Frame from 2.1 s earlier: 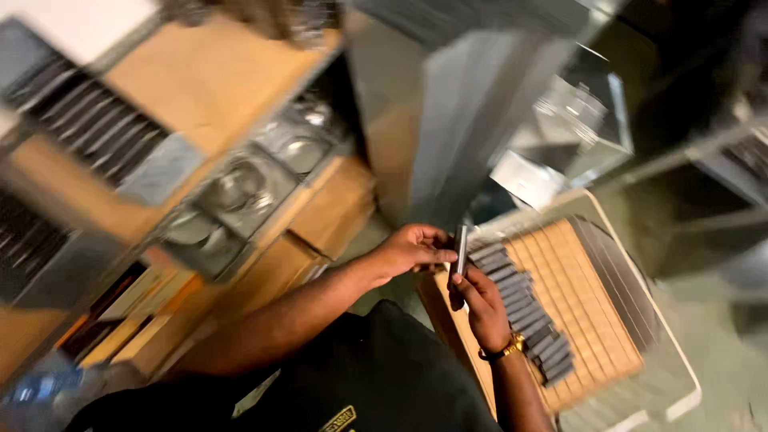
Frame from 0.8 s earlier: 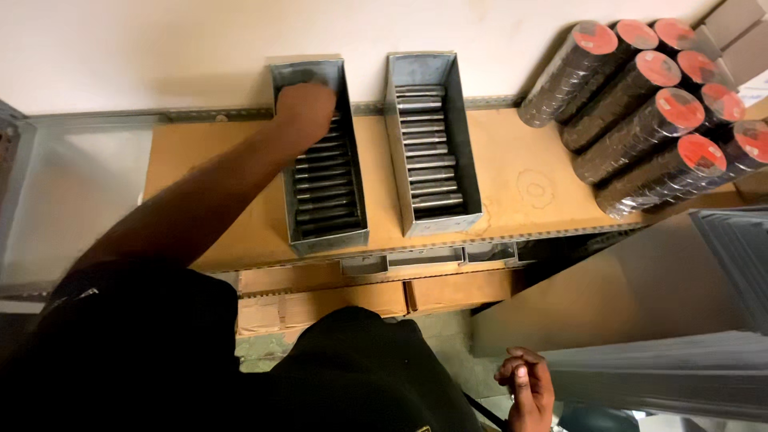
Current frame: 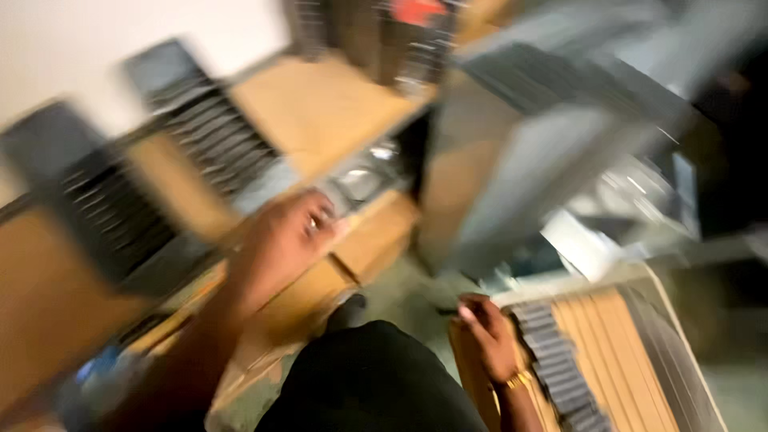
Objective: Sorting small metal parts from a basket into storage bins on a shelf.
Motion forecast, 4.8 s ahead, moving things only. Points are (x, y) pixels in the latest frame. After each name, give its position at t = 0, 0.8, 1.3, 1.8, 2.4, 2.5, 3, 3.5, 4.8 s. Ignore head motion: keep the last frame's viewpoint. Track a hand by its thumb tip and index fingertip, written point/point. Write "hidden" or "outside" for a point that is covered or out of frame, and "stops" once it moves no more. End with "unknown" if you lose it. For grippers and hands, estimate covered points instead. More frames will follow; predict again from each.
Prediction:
short dark metal pipe: hidden outside outside (593, 430) (586, 403) (569, 395) (400, 301) (55, 172) hidden
left hand: (342, 226)/(329, 221) (527, 353)/(521, 337) (522, 358)/(516, 342) (523, 355)/(517, 340) (555, 389)/(555, 371) (541, 392)/(542, 371) (403, 310)/(402, 289) (76, 187)/(58, 173) (341, 245)/(334, 244)
right hand: (464, 310)/(460, 300) outside outside/(603, 412) outside/(604, 399) (540, 418)/(604, 373) (528, 411)/(583, 366) (467, 356)/(507, 293) (445, 298)/(471, 251) (475, 334)/(495, 314)

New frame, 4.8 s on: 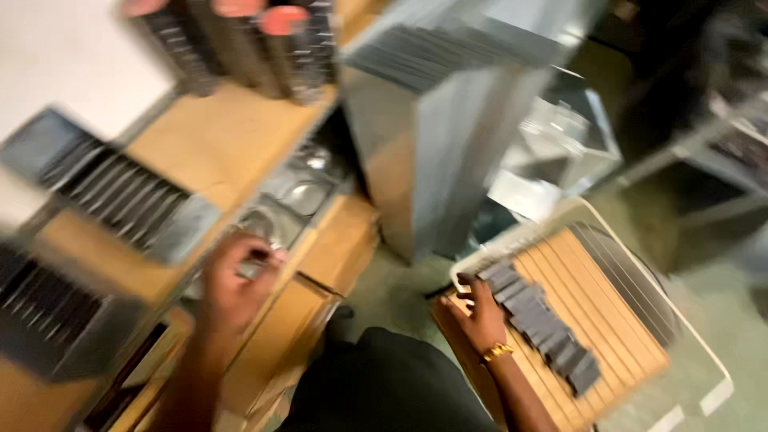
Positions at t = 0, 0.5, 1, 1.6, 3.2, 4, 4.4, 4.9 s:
short dark metal pipe: hidden (597, 381) (597, 381) (590, 372) outside hidden hidden hidden
left hand: (282, 255)/(274, 257) (500, 313)/(486, 306) (506, 326)/(488, 317) (504, 326)/(484, 318) outside (29, 274)/(32, 280) (21, 268)/(30, 275) (248, 251)/(224, 246)
right hand: (444, 301)/(458, 277) (538, 361)/(552, 370) (562, 387)/(587, 365) (555, 382)/(597, 345) (418, 307)/(440, 251) (357, 261)/(387, 218) (366, 259)/(394, 225) (449, 328)/(491, 294)

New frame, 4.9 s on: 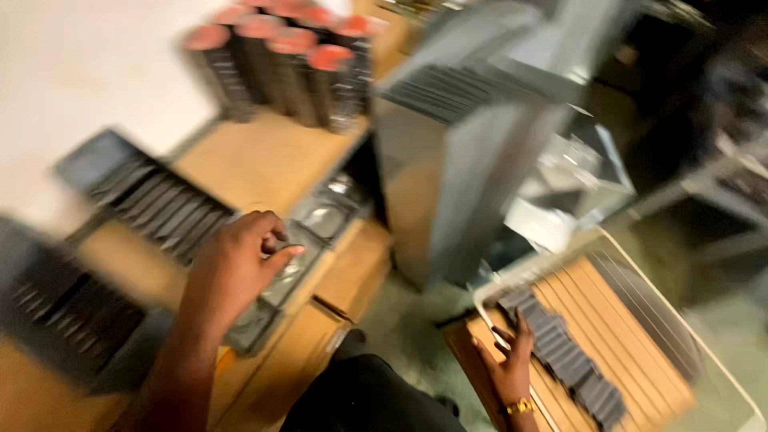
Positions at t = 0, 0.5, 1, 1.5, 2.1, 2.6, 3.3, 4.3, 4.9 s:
short dark metal pipe: hidden (613, 421) (613, 421) (613, 421) (622, 423) (554, 362) (158, 260) hidden hidden
left hand: (299, 253)/(278, 246) (526, 338)/(513, 326) (529, 345)/(514, 337) (528, 349)/(510, 342) (531, 349)/(515, 343) (557, 372)/(555, 360) (168, 269)/(150, 259) (45, 279)/(56, 283) (444, 298)/(431, 291)
right hand: (476, 343)/(518, 310) outside outside (594, 418)/outside (616, 424)/outside (550, 383)/(543, 393) (438, 278)/(430, 267) (409, 257)/(402, 241) (517, 363)/(520, 349)

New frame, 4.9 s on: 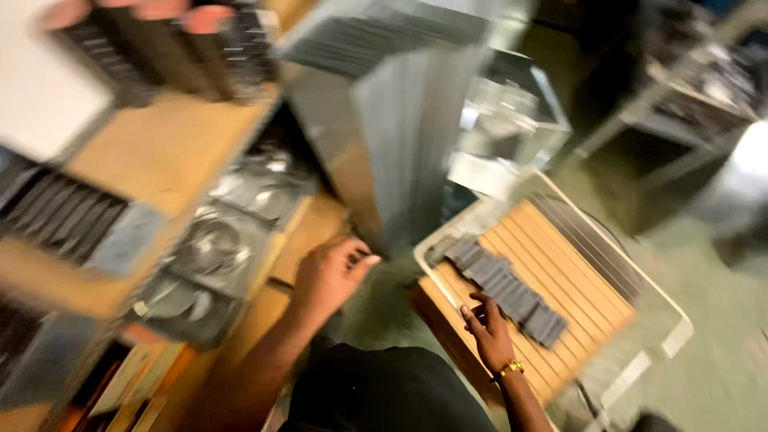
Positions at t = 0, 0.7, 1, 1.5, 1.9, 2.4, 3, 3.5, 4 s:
short dark metal pipe: hidden hidden (541, 315) (541, 315) (541, 315) (542, 312) (418, 269) outside hidden
left hand: (376, 259)/(364, 255) (472, 285)/(461, 279) (467, 289)/(455, 271) (469, 297)/(464, 281) (473, 298)/(464, 286) (484, 298)/(473, 282) (417, 281)/(422, 265) outside outside
right hand: (465, 309)/(469, 297) (517, 354)/(526, 359) (520, 354)/(526, 367) (516, 319)/(512, 346) (525, 323)/(524, 340) (529, 319)/(521, 331) (444, 298)/(439, 296) (371, 248)/(366, 249) (335, 234)/(331, 234)

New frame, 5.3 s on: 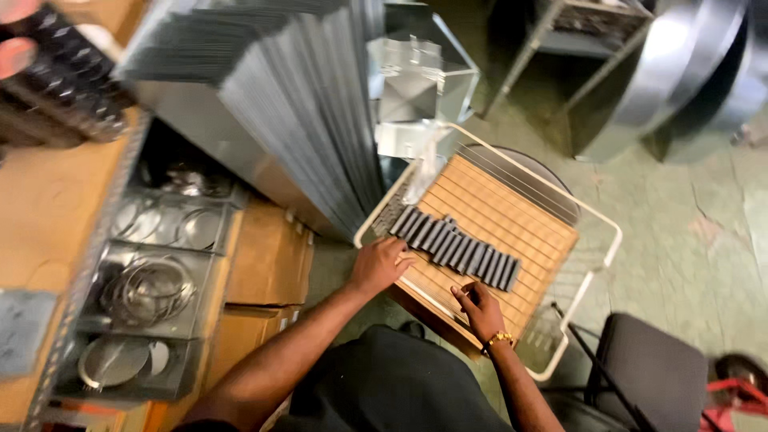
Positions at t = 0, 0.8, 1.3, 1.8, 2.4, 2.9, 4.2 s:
short dark metal pipe: hidden hidden hidden (467, 267) (429, 282) (137, 355) hidden
left hand: (411, 263)/(403, 252) (427, 262)/(415, 262) (428, 258)/(416, 261) (430, 259)/(416, 260) (422, 292)/(422, 280) (134, 372)/(134, 356) outside
right hand: (450, 290)/(459, 297) (433, 263)/(446, 221) (422, 258)/(443, 211) (449, 290)/(491, 250) (421, 331)/(443, 260) (356, 305)/(354, 239) (289, 311)/(302, 249)

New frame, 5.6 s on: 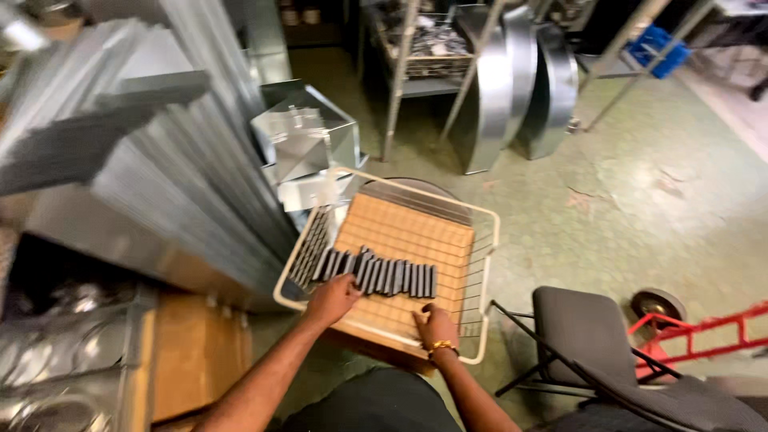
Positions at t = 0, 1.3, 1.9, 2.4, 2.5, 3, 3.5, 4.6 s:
short dark metal pipe: hidden hidden (387, 294) (347, 306) (332, 313) outside outside hidden
left hand: (360, 294)/(352, 292) (343, 283)/(360, 250) (388, 325)/(388, 263) (343, 313)/(339, 292) (331, 318)/(324, 299) outside outside (255, 377)/(239, 377)
right hand: (412, 313)/(423, 312) (413, 312)/(423, 319) (387, 304)/(381, 294) (353, 311)/(347, 294) (341, 320)/(334, 300) (263, 355)/(252, 323) (207, 386)/(197, 352) (304, 364)/(311, 337)

